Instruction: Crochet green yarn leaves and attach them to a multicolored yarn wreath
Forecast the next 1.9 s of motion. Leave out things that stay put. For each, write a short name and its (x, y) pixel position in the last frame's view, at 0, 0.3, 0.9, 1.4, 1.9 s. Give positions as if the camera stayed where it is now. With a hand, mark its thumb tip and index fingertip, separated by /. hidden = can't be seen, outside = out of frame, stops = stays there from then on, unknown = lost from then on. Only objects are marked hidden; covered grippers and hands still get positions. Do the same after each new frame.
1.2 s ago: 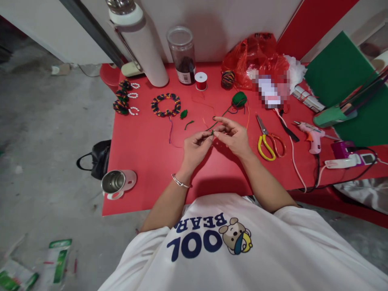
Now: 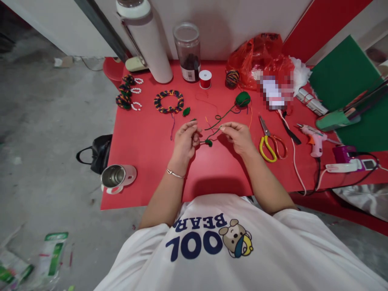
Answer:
green crocheted leaf with yarn tail and wire: (209, 143) (204, 130) (215, 136) (217, 133) (214, 142)
left hand: (198, 125)/(195, 123) (193, 119)/(191, 124) (214, 134)/(214, 131) (219, 135)/(220, 133) (101, 195)/(91, 197)

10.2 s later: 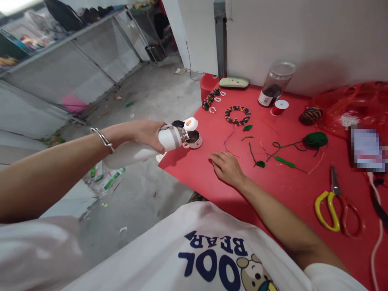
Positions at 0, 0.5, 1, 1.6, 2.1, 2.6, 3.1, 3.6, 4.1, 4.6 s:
white thermos flask: (155, 143) (156, 136) (155, 135) (154, 132) (154, 130) (155, 130) (156, 129) (156, 130) (157, 130) (153, 140)
left hand: (165, 151)/(168, 134) (164, 146)/(168, 132) (162, 144)/(166, 131) (161, 141)/(165, 128) (161, 140)/(165, 126) (161, 139)/(165, 125) (165, 139)/(171, 126) (173, 138)/(173, 122) (169, 139)/(171, 124) (166, 147)/(170, 133)
right hand: (213, 161)/(207, 156) (226, 149)/(231, 138) (224, 152)/(220, 144) (224, 152)/(219, 147) stops

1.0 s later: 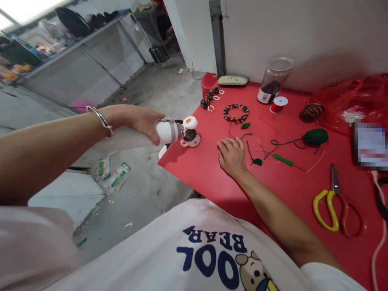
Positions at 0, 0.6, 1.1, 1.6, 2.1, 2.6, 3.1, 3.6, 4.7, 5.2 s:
white thermos flask: (153, 133) (151, 131) (151, 129) (152, 129) (152, 128) (152, 128) (153, 128) (149, 138) (137, 69) (236, 63)
left hand: (157, 142)/(162, 130) (156, 140)/(161, 127) (156, 138)/(162, 124) (156, 137)/(161, 124) (160, 137)/(167, 125) (168, 136)/(169, 121) (164, 137)/(167, 122) (161, 145)/(166, 132) unknown
right hand: (220, 150)/(216, 143) (220, 150)/(215, 145) (220, 151)/(216, 146) (220, 151)/(216, 147) (220, 151)/(216, 147) (221, 152)/(216, 147) (221, 151)/(216, 147) (221, 151)/(215, 147) outside (224, 36)/(234, 17)

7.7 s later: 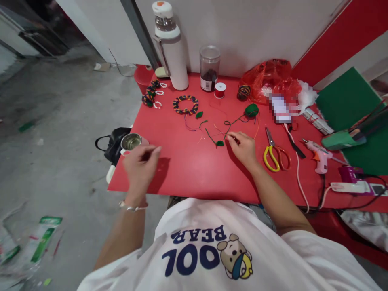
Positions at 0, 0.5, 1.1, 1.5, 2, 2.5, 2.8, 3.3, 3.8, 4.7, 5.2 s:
green crocheted leaf with yarn tail and wire: (219, 144) (219, 144) (212, 145) (208, 142) (213, 137) (214, 138) (214, 139) (212, 139) (213, 139) (214, 140) (211, 142)
left hand: (158, 149)/(158, 153) (202, 132)/(205, 135) (217, 133)/(213, 138) (213, 131)/(209, 132) (218, 134)/(215, 137) (213, 137)/(215, 139) (213, 137)/(216, 140) (212, 135)/(215, 138) (213, 136)/(215, 139) (213, 135)/(215, 139) (211, 130)/(210, 134)
right hand: (228, 137)/(225, 135) (222, 136)/(220, 137) (212, 145)/(211, 144) (219, 132)/(216, 141) (217, 133)/(214, 135) (216, 135)/(216, 129) (216, 135)/(216, 127) (215, 137)/(216, 124) (215, 136)/(216, 123) (215, 136)/(216, 124) (214, 138)/(214, 126)

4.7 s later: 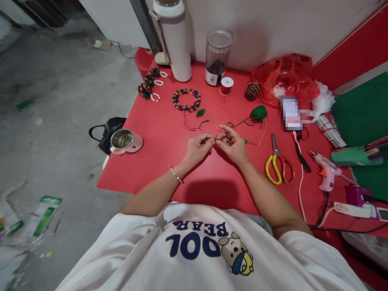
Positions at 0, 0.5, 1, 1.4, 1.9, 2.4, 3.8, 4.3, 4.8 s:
green crocheted leaf with yarn tail and wire: (213, 143) (210, 145) (212, 147) (211, 149) (210, 151) (210, 151) (215, 143) (216, 142) (214, 145)
right hand: (215, 141)/(218, 126) (214, 142)/(215, 129) (214, 141)/(211, 142) (218, 139)/(216, 138) (219, 139)/(217, 138) (215, 137)/(215, 140) (218, 141)/(221, 129) stops

